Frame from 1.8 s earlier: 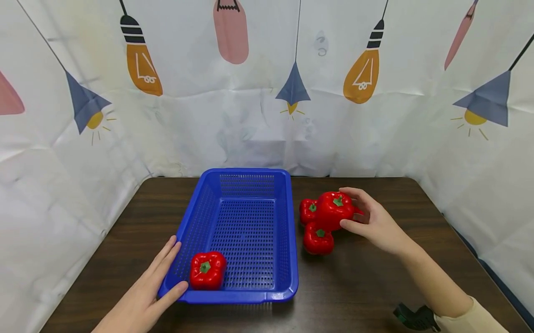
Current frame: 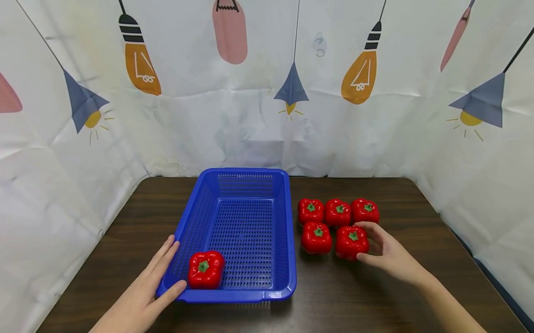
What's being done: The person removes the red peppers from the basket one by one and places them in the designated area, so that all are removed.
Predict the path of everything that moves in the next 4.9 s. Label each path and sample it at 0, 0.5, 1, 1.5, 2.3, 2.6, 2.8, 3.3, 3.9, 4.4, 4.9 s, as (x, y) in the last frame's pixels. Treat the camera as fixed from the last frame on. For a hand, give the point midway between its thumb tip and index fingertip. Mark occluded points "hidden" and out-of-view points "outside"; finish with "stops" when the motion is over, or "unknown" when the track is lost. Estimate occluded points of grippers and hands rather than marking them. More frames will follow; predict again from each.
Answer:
right hand: (350, 242) (347, 240) (347, 238) (348, 239) (349, 218) (330, 220) (316, 222) (291, 224) (271, 230) (258, 239) (253, 243)

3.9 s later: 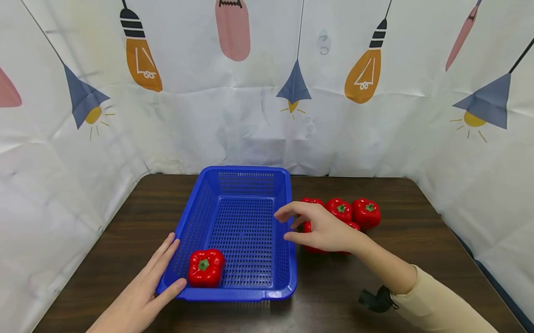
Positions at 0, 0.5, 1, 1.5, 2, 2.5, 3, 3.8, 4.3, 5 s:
red bell pepper: (206, 268) (206, 268) (206, 268) (206, 268) (206, 268) (206, 268) (206, 268) (208, 268) (215, 267) (218, 267)
right hand: (272, 230) (259, 238) (254, 242) (248, 245) (238, 250) (229, 252) (220, 258) (211, 264) (213, 260) (216, 263)

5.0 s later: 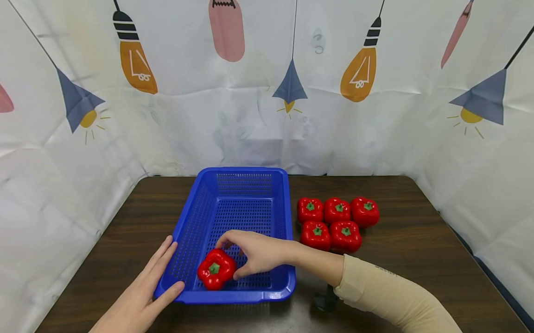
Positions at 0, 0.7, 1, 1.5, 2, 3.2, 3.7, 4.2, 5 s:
red bell pepper: (216, 269) (220, 271) (219, 270) (221, 267) (224, 258) (252, 240) (266, 236) (278, 234) (317, 230)
right hand: (214, 265) (211, 273) (211, 271) (211, 268) (215, 256) (243, 240) (259, 236) (273, 234) (316, 227)

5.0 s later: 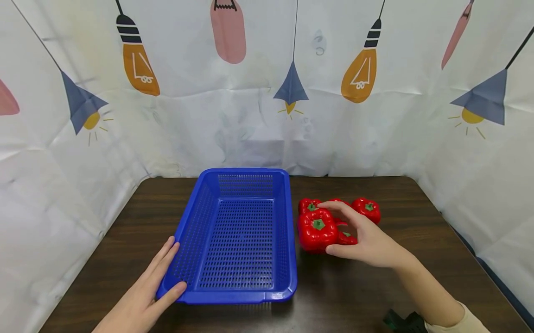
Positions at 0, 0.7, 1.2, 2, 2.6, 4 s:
red bell pepper: (318, 230) (360, 223) (385, 225) (389, 238) (385, 244) (377, 238)
right hand: (317, 228) (361, 224) (386, 225) (390, 238) (385, 243) (382, 240)

